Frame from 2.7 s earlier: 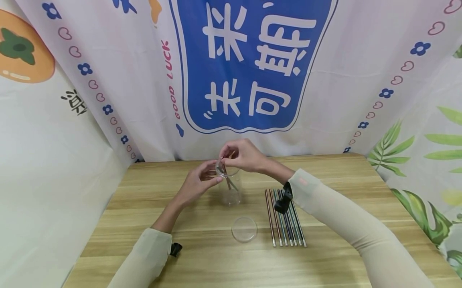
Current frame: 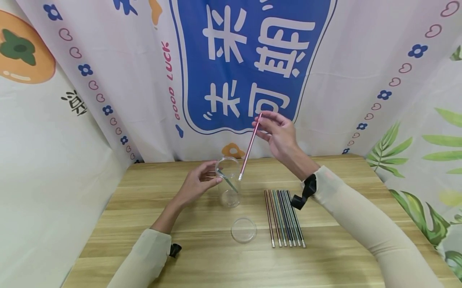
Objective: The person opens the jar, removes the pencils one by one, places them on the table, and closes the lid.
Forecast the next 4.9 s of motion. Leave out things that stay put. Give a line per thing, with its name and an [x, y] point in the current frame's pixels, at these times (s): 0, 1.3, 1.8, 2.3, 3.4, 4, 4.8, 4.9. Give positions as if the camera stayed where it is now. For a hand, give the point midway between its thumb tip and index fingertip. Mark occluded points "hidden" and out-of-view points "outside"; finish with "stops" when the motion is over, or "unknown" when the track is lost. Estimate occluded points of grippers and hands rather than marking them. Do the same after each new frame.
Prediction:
red striped pencil: [250, 146] [289, 181] [297, 195] [302, 206] [301, 217] stops
right hand: [253, 115] [275, 152] [282, 166] [287, 177] [287, 189] [286, 192] stops

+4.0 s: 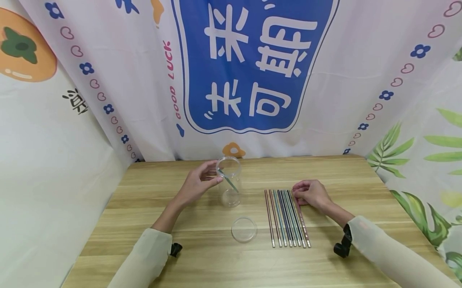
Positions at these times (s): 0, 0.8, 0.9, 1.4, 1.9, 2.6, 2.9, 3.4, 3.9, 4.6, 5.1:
right hand: [286, 192] [286, 193] [285, 193] [286, 192] [283, 185] [269, 174] [261, 170] [249, 163] [238, 160] [223, 162] [216, 167]

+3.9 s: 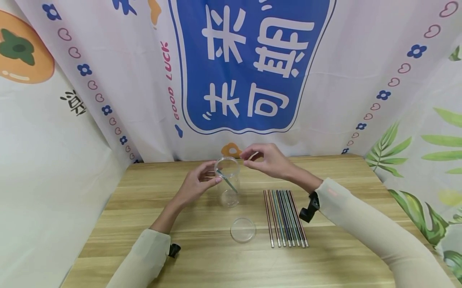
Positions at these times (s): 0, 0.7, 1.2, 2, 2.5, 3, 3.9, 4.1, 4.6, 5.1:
teal striped pencil: [228, 182] [228, 182] [228, 182] [228, 182] [227, 181] [222, 181] [221, 172] [222, 167] [228, 159] [232, 154]
right hand: [236, 161] [221, 163] [215, 167] [212, 170] [211, 170] [211, 166] [213, 154] [216, 151] [224, 140] [230, 130]

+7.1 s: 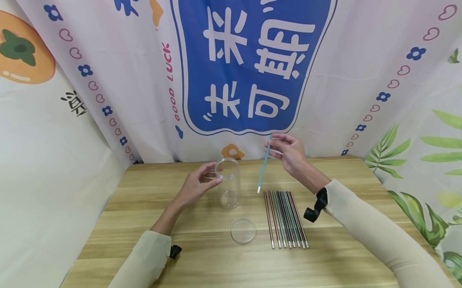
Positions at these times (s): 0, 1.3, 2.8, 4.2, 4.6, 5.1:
teal striped pencil: [264, 165] [294, 202] [304, 217] stops
right hand: [264, 138] [282, 175] [289, 191] [288, 193] [283, 190] [262, 200]

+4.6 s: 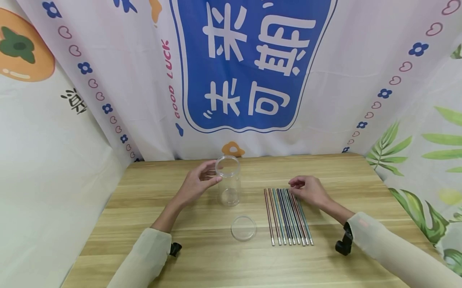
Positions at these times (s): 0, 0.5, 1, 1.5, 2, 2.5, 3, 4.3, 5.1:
clear round jar lid: [243, 228] [243, 228] [243, 228] [243, 228] [243, 227] [247, 212] [257, 189] [236, 159] [228, 164]
right hand: [283, 188] [262, 198] [246, 215] [239, 228] [237, 228] [243, 211] [252, 190] [231, 163] [223, 165]

